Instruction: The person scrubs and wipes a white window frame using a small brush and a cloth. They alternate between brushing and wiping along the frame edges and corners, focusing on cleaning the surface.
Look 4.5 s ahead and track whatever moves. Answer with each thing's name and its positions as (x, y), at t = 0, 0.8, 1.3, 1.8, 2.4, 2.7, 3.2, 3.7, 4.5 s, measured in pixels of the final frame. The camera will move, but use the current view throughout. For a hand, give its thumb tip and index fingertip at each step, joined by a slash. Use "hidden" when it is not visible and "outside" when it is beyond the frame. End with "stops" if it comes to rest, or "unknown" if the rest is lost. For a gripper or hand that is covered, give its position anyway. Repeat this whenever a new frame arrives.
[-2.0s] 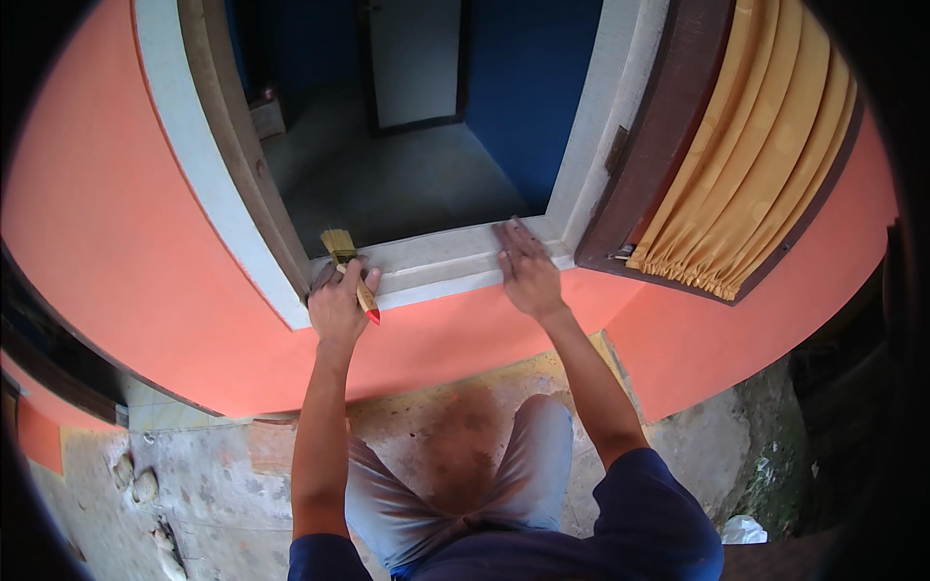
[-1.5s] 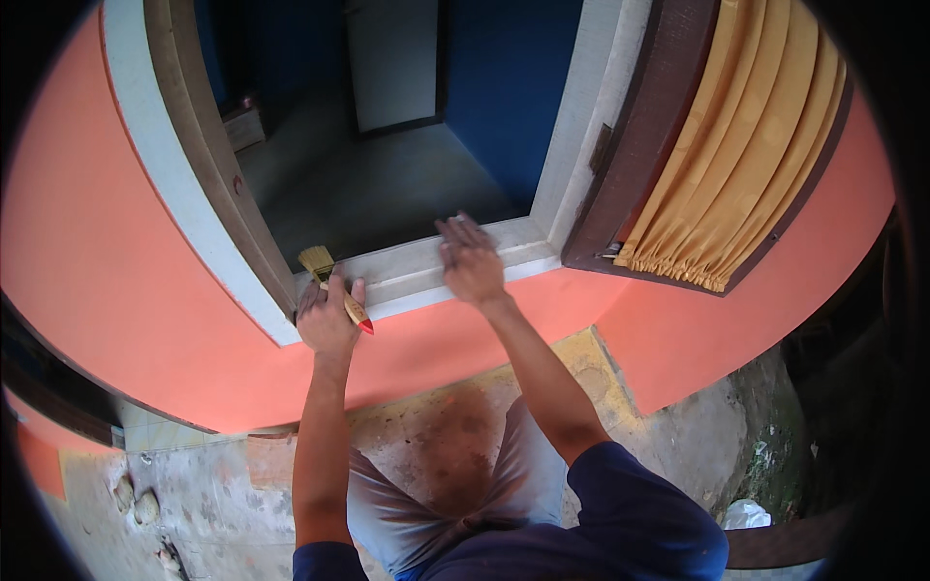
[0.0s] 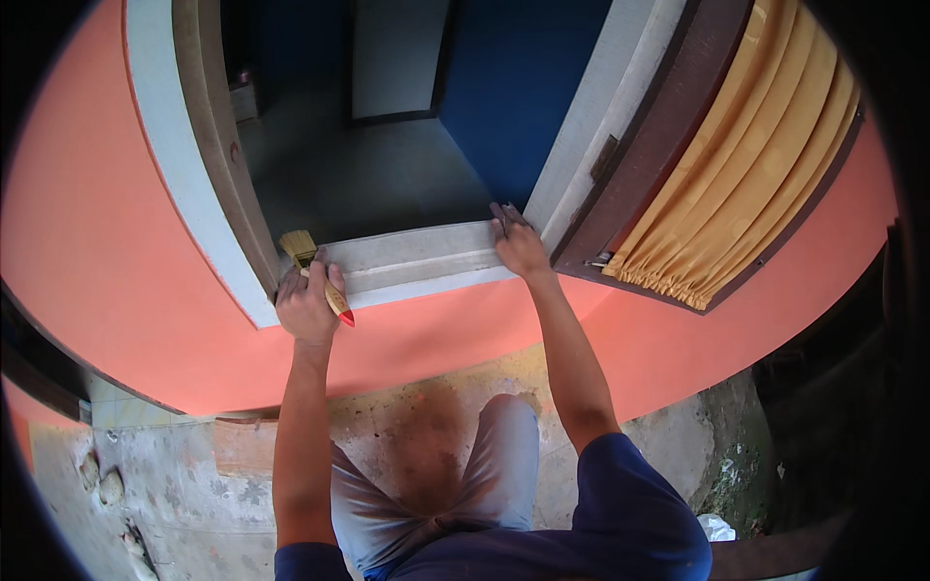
piece of brown sandpaper: (504, 215) (497, 230) (501, 215) (505, 226) (499, 219) (472, 218) (453, 239) (491, 225) (380, 242)
right hand: (496, 223)/(496, 206) (493, 241)/(489, 221) (492, 221)/(496, 205) (497, 231)/(498, 214) (490, 228)/(491, 208) (461, 232)/(464, 209) (451, 261)/(451, 235) (479, 239)/(484, 216) (379, 265)/(377, 237)

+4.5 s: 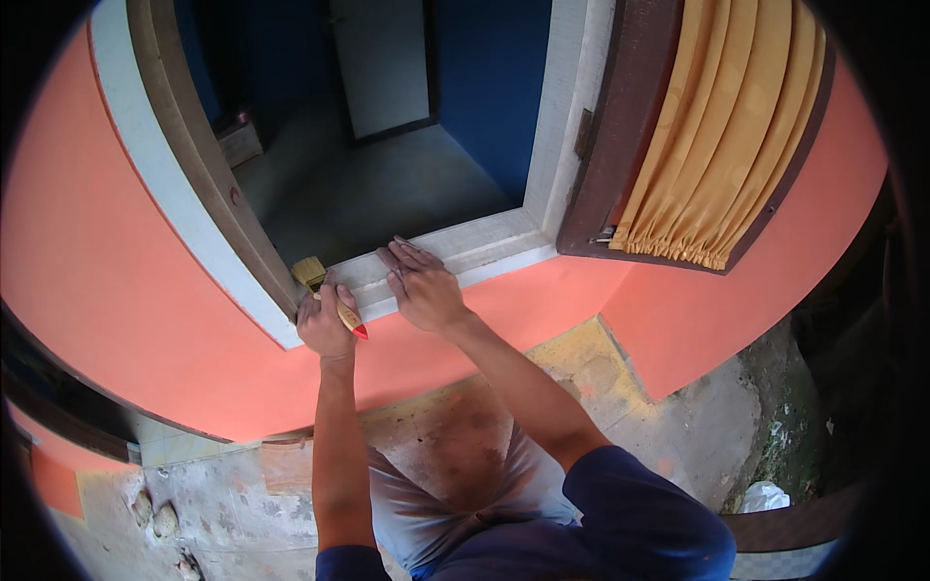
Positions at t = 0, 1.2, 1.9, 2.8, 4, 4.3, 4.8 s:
wooden paintbrush with red tip: (328, 295) (331, 274) (337, 289) (334, 274) (333, 299) (338, 295) (346, 292)
piece of brown sandpaper: (394, 251) (429, 241) (513, 216) (392, 254) (481, 229) (423, 241) (415, 240)
left hand: (337, 285)/(331, 274) (350, 271)/(336, 266) (348, 281)/(339, 274) (350, 272)/(338, 264) (343, 288)/(338, 285) (346, 286)/(340, 278) (353, 284)/(347, 275)
right hand: (395, 273)/(391, 247) (427, 259)/(421, 236) (500, 228)/(501, 208) (389, 276)/(385, 249) (463, 255)/(459, 231) (432, 260)/(426, 233) (423, 262)/(418, 233)

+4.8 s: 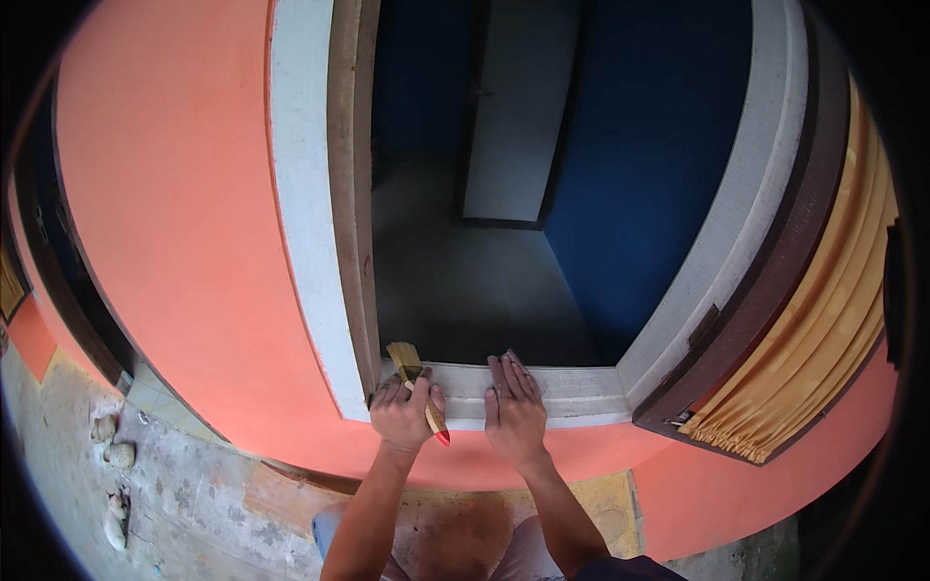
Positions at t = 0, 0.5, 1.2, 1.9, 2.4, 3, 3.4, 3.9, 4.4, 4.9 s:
piece of brown sandpaper: (504, 366) (504, 365) (468, 374) (586, 368) (587, 371) (588, 367) (580, 370) (558, 370) (581, 375) (553, 405)
right hand: (504, 390)/(508, 359) (504, 388)/(509, 361) (480, 397)/(476, 368) (567, 383)/(572, 357) (566, 386)/(570, 360) (576, 380)/(583, 357) (562, 387)/(562, 362) (540, 392)/(544, 362) (565, 394)/(568, 366) (546, 428)/(543, 402)

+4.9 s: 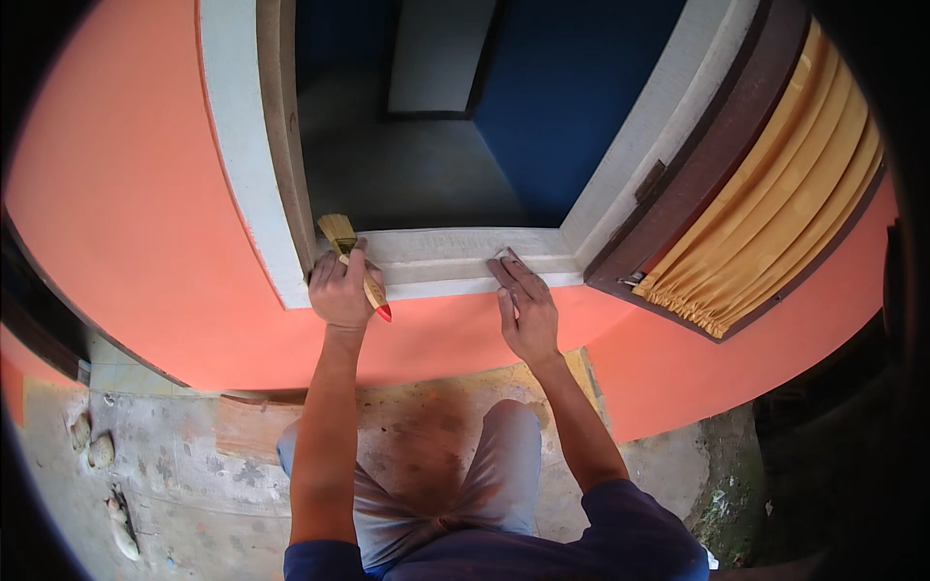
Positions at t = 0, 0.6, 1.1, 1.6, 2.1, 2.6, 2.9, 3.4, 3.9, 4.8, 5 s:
piece of brown sandpaper: (504, 266) (518, 271) (560, 267) (552, 270) (533, 270) (494, 274) (563, 272) (553, 269) (494, 271) (551, 269) (538, 270)
left hand: (362, 262)/(362, 242) (358, 264)/(360, 245) (357, 264)/(360, 245) (363, 263)/(363, 245) (363, 262)/(365, 244) (361, 261)/(366, 243) (359, 263)/(361, 246) (358, 263)/(360, 245) (359, 262)/(361, 243) (361, 257)/(361, 242) (374, 245)/(364, 224)
right hand: (500, 291)/(494, 263) (529, 294)/(523, 261) (554, 288)/(550, 256) (538, 296)/(538, 259) (523, 293)/(526, 256) (495, 297)/(491, 267) (552, 288)/(551, 257) (538, 295)/(538, 260) (492, 302)/(492, 263) (540, 290)/(548, 260) (527, 291)/(533, 259)

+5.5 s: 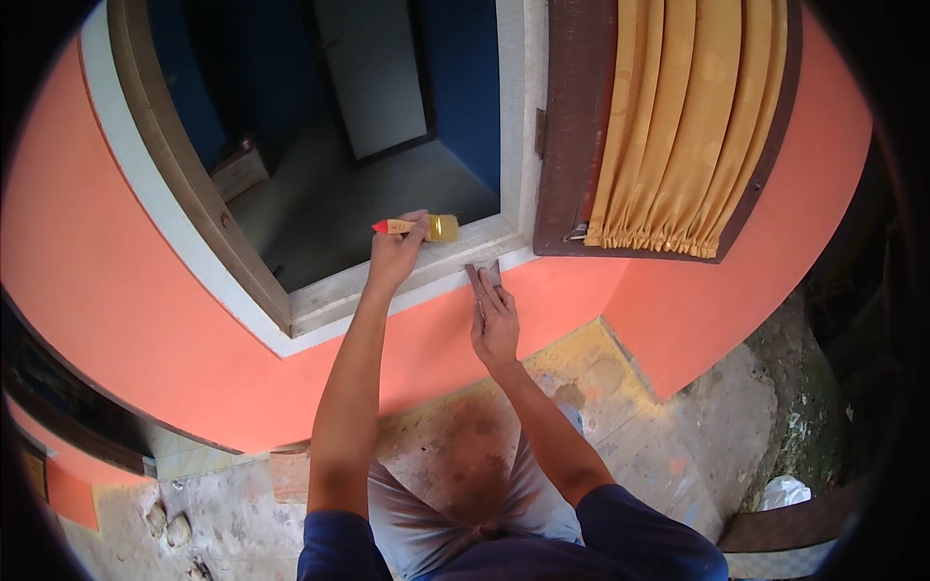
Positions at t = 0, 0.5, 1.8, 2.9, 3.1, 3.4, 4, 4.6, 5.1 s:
wooden paintbrush with red tip: (417, 228) (473, 203) (496, 234) (451, 249) (427, 246) (451, 233) (462, 187) (453, 203) (430, 212)
piece of brown sandpaper: (485, 277) (482, 284) (487, 286) (469, 292) (446, 298) (439, 300) (363, 299) stops
left hand: (426, 220)/(426, 215) (477, 196)/(478, 203) (502, 225)/(504, 221) (450, 238)/(462, 237) (427, 230)/(438, 240) (452, 231)/(453, 229) (346, 253)/(344, 257) stops
right hand: (479, 300)/(479, 277) (476, 316)/(476, 280) (477, 313)/(475, 289) (458, 303)/(454, 286) (461, 279)/(461, 248) (458, 247)/(455, 223) (457, 202)/(458, 194) (443, 215)/(447, 207) (425, 215)/(427, 201)

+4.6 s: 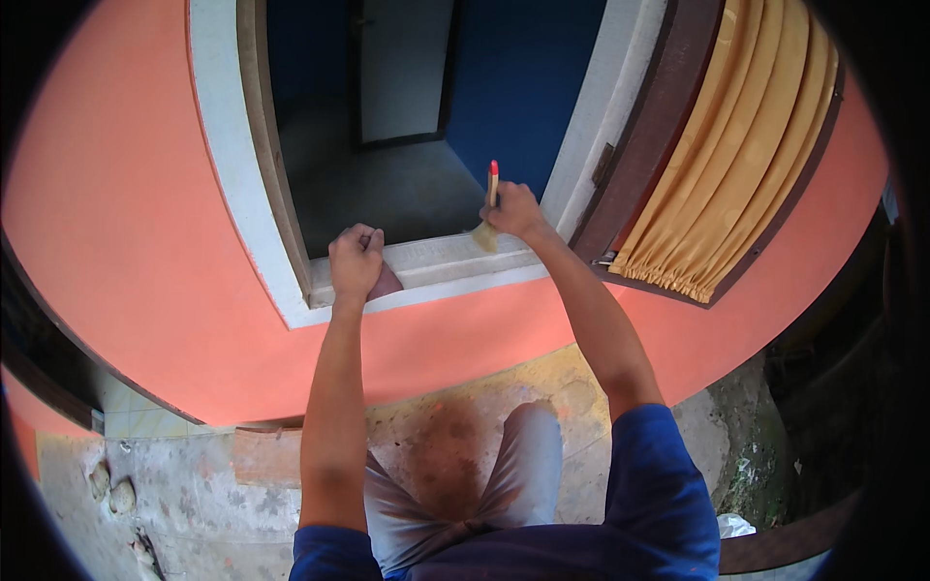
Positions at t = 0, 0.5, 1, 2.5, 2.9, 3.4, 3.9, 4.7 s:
wooden paintbrush with red tip: (490, 206) (462, 210) (481, 219) (556, 254) (554, 243) (559, 239) (536, 249) (498, 254)
right hand: (478, 216)/(482, 209) (457, 211)/(460, 199) (482, 213)/(484, 206) (551, 261)/(552, 253) (550, 245)/(551, 235) (554, 249)/(556, 238) (532, 253)/(530, 248) (496, 252)/(498, 252)

